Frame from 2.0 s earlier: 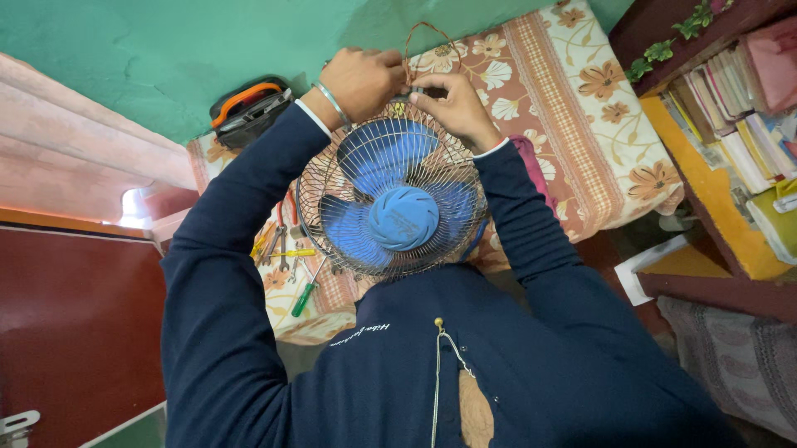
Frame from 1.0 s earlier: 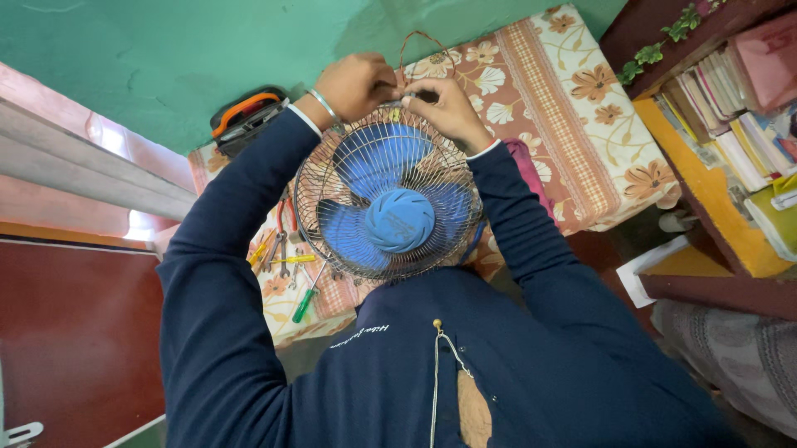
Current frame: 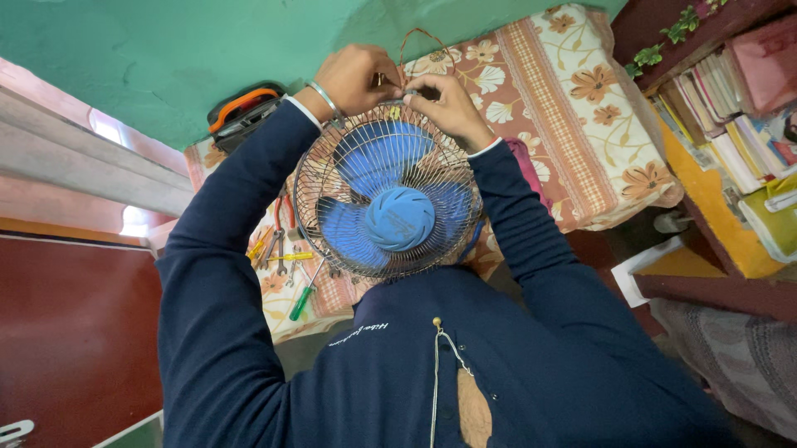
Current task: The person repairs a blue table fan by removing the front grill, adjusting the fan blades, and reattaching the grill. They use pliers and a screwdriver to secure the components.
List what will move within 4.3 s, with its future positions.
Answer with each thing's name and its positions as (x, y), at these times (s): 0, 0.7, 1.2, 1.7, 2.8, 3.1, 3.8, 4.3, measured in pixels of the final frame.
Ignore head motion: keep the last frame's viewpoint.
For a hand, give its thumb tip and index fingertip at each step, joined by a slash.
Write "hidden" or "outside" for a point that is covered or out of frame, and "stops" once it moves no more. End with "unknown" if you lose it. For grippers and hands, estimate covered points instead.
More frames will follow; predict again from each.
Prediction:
left hand: (397, 95)/(396, 87) (397, 95)/(395, 88) (399, 92)/(395, 84) (399, 92)/(391, 84) (396, 91)/(390, 80) (395, 89)/(394, 78) (395, 85)/(395, 78) (384, 92)/(378, 86)

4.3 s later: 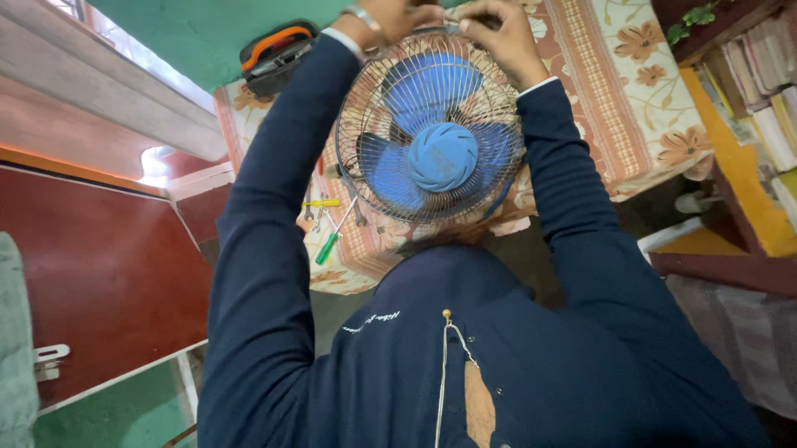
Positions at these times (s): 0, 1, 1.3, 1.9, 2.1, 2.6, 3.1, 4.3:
blue table fan with wire grill: (433, 137) (455, 151) (454, 163) (440, 162) (438, 160) (443, 163) (437, 161) (420, 180)
left hand: (439, 14)/(430, 7) (419, 147)/(386, 83) (373, 153)/(359, 132) (397, 235)/(368, 225) (393, 228)/(361, 219) (396, 222)/(360, 211) (385, 224)/(366, 209) (444, 233)/(436, 239)
right hand: (468, 23)/(466, 16) (542, 175)/(517, 155) (535, 178)/(514, 165) (525, 180)/(512, 171) (531, 181)/(528, 165) (534, 177)/(528, 159) (521, 185)/(510, 170) (497, 183)/(489, 175)

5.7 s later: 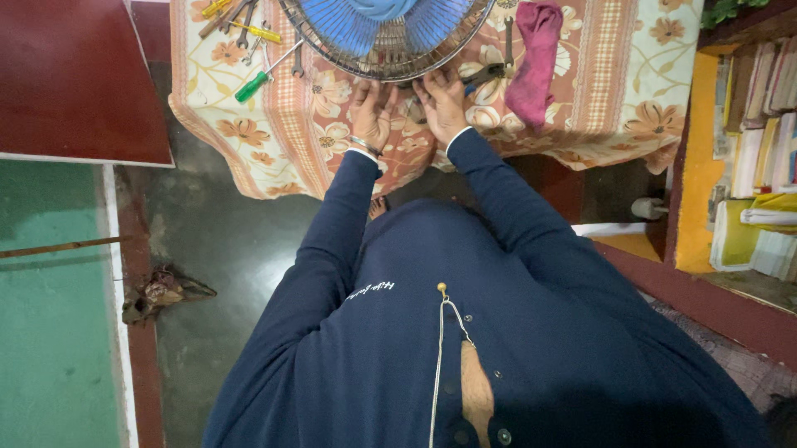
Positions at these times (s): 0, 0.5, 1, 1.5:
right hand: (429, 80)/(442, 60) (427, 82)/(445, 59) (427, 80)/(442, 59) (415, 79)/(423, 65)

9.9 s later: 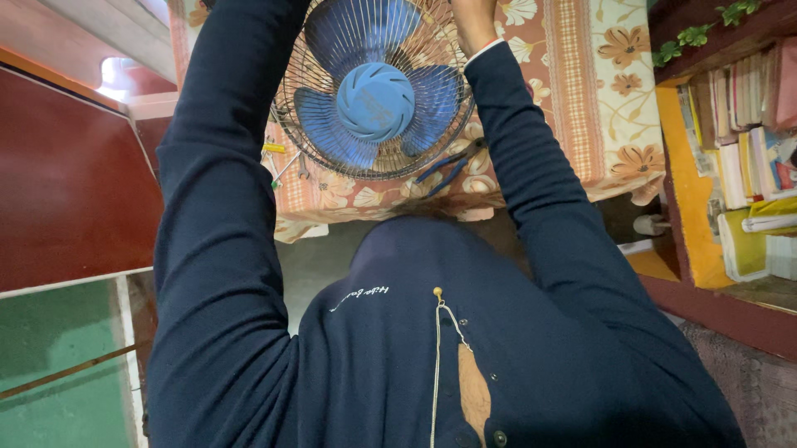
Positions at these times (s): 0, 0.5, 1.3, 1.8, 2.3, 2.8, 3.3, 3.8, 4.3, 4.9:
blue table fan with wire grill: hidden (377, 97) (385, 97) (390, 120) (406, 134) (409, 133) (408, 124) (415, 115) (423, 110) (420, 104)

